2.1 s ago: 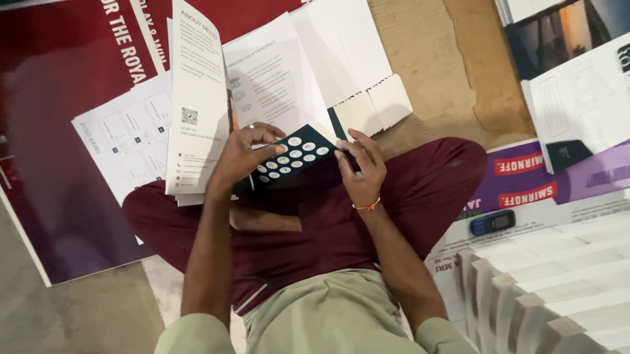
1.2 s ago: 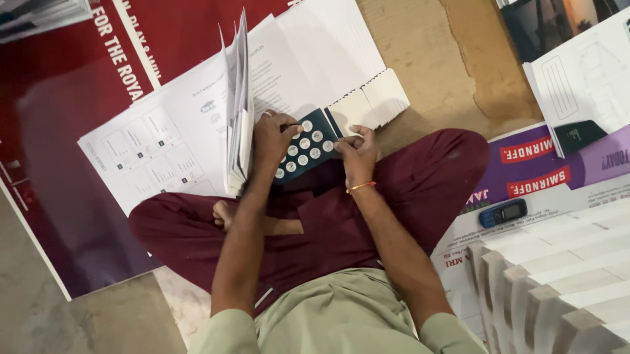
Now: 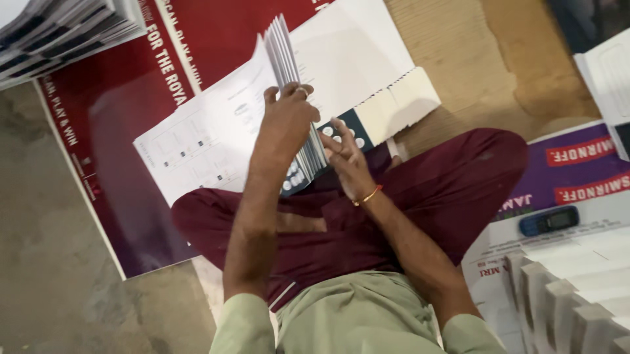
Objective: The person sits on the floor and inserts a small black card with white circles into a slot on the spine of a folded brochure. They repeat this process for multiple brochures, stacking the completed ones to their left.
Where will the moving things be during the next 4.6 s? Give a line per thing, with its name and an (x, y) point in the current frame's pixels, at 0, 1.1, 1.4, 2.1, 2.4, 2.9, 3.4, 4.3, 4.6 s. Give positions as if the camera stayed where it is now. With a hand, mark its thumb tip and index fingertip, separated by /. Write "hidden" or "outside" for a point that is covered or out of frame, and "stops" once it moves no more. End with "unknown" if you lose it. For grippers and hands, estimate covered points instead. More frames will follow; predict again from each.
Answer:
bunch of white folded brochures: (290, 103) (248, 112) (241, 116) (237, 106) (257, 108) (241, 105) (228, 104) (279, 105) (281, 96)
brochure with dark dotted flap: (343, 138) (343, 138) (343, 138) (333, 140) (331, 139) (319, 150) (317, 158) (330, 146) (331, 148)
left hand: (302, 119)/(313, 123) (245, 146)/(243, 145) (247, 158)/(219, 131) (347, 133)/(335, 96) (338, 156)/(327, 102) (326, 145)/(317, 137) (310, 170)/(307, 163) (344, 120)/(332, 110) (351, 130)/(359, 116)
right hand: (328, 151)/(334, 120) (281, 193)/(284, 151) (281, 189)/(282, 150) (285, 183)/(277, 161) (299, 177)/(291, 170) (376, 142)/(387, 123) (352, 146)/(356, 135) (365, 140)/(386, 121) (363, 138)/(383, 118)

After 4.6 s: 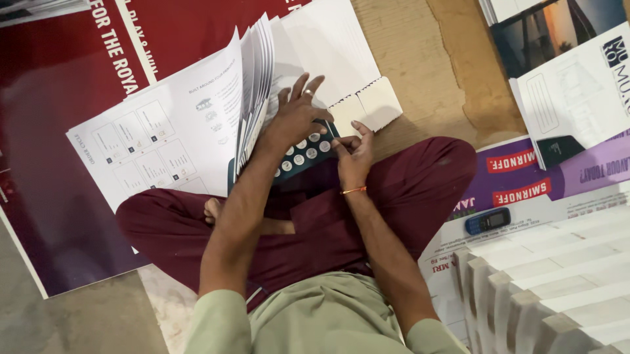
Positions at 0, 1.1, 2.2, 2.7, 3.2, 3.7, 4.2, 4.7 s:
bunch of white folded brochures: (252, 98) (208, 99) (201, 102) (210, 101) (251, 98) (248, 92) (242, 91) (232, 98)
brochure with dark dotted flap: hidden (308, 141) (289, 163) (289, 151) (303, 151) (294, 154) hidden hidden
left hand: (322, 136)/(330, 122) (293, 120)/(296, 112) (286, 166)/(280, 160) (288, 139)/(281, 135) (319, 131)/(322, 106) (306, 118)/(309, 125) (278, 117)/(283, 115) (311, 139)/(305, 107)
right hand: (334, 143)/(352, 124) (250, 185)/(250, 156) (329, 150)/(341, 135) (330, 145)/(334, 141) (334, 142)/(349, 123) (328, 145)/(340, 122) (274, 180)/(267, 147) (270, 193)/(263, 162)

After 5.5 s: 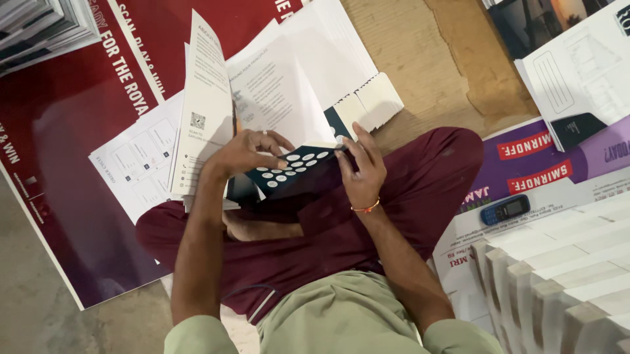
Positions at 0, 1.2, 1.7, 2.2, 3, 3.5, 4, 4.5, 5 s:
bunch of white folded brochures: (202, 108) (250, 105) (253, 98) (203, 117) (218, 110) (211, 112) (250, 105) (255, 95) (257, 96)
brochure with dark dotted flap: hidden hidden (313, 154) (313, 154) (302, 162) (299, 174) (303, 157) (315, 157) (311, 161)
left hand: (282, 167)/(279, 164) (320, 138)/(325, 128) (292, 128)/(293, 140) (269, 137)/(273, 128) (302, 151)/(298, 144) (289, 178)/(286, 172) (323, 127)/(317, 109) (327, 128)/(330, 93) (326, 129)/(323, 122)
right hand: (338, 150)/(343, 139) (334, 146)/(346, 127) (352, 140)/(342, 130) (248, 212)/(245, 176) (348, 153)/(356, 139) (335, 157)/(339, 147) (344, 141)/(355, 132) (343, 142)/(357, 124) (340, 143)/(356, 125)

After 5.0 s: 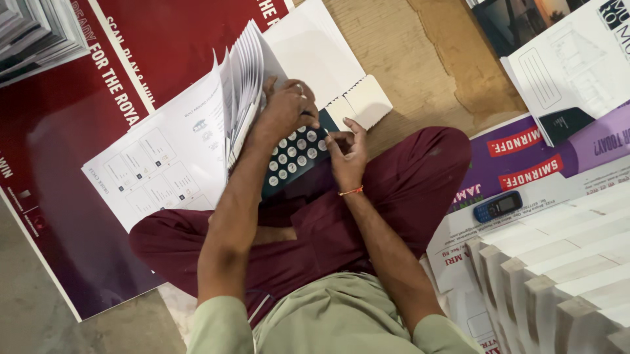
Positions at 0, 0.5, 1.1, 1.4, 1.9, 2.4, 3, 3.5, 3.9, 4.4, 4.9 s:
bunch of white folded brochures: (245, 96) (247, 98) (219, 104) (214, 110) (209, 105) (191, 113) (195, 110) (239, 113) (218, 116) (240, 107) (245, 97)
brochure with dark dotted flap: (294, 157) (284, 164) hidden hidden hidden hidden hidden hidden hidden hidden hidden
brochure with dark dotted flap: hidden (306, 140) (306, 140) (310, 145) (298, 149) (280, 165) (277, 166) (287, 158) (279, 160) (291, 160) (290, 154)
left hand: (315, 127)/(313, 120) (291, 120)/(294, 129) (264, 113)/(273, 109) (316, 131)/(311, 102) (292, 138)/(286, 133) (272, 164)/(270, 162) (274, 168)/(269, 164) (310, 127)/(302, 122) (299, 134)/(293, 129) (315, 130)/(315, 103) (311, 125)/(311, 124)
right hand: (330, 140)/(345, 121) (321, 153)/(328, 129) (251, 204)/(251, 160) (256, 207)/(255, 172) (313, 169)/(319, 145) (327, 153)/(330, 143) (320, 154)/(322, 147) (336, 138)/(342, 130) (331, 134)/(330, 134) (332, 135)/(348, 119) (330, 142)/(344, 123)

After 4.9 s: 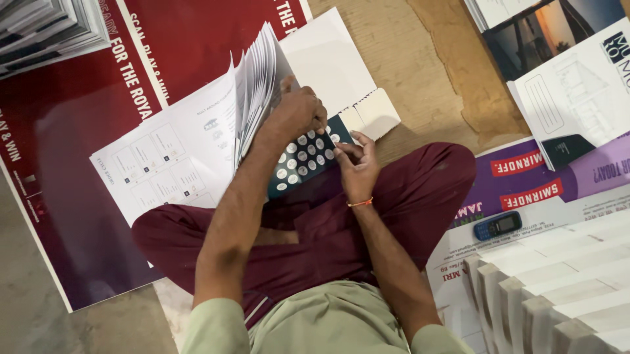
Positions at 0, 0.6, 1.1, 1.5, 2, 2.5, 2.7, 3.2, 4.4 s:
bunch of white folded brochures: (258, 98) (261, 98) (251, 101) (270, 102) (279, 124) (285, 125) (248, 106) (248, 108) (229, 106)
brochure with dark dotted flap: hidden hidden (325, 147) (325, 147) (325, 147) (325, 147) (325, 147) (320, 152) (306, 155)
left hand: (320, 132)/(320, 131) (321, 132)/(323, 136) (274, 119)/(279, 123) (321, 113)/(320, 109) (306, 116)/(309, 99) (319, 111)/(321, 88) (342, 88)/(338, 71) (329, 143)/(328, 113) (307, 143)/(302, 139)
right hand: (337, 150)/(353, 133) (338, 152)/(354, 135) (267, 181)/(280, 144) (278, 177)/(299, 148) (293, 176)/(309, 146) (299, 194)/(315, 140) (278, 207)/(287, 159) (280, 215)/(277, 175) (352, 146)/(353, 143)

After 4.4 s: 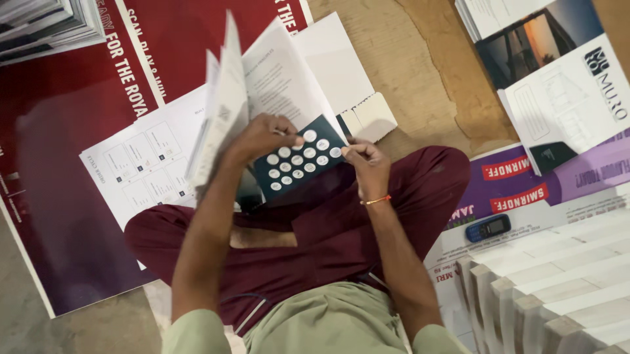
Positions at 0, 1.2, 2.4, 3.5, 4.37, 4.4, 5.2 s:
bunch of white folded brochures: (220, 110) (224, 109) (219, 101) (202, 108) (258, 98) (258, 99) (256, 108)
brochure with dark dotted flap: hidden (315, 148) (311, 152) (305, 162) (306, 157) (306, 158) (263, 181)
left hand: (300, 148)/(295, 143) (284, 125)/(287, 124) (303, 150)/(296, 147) (287, 169)/(288, 160) (322, 132)/(331, 119) (321, 133)/(327, 120) (283, 112)/(283, 114)
right hand: (344, 150)/(345, 147) (246, 199)/(252, 166) (388, 184)/(380, 144) (336, 155)/(341, 146) (346, 145)/(355, 129) (347, 145)/(356, 129) (288, 170)/(294, 132)

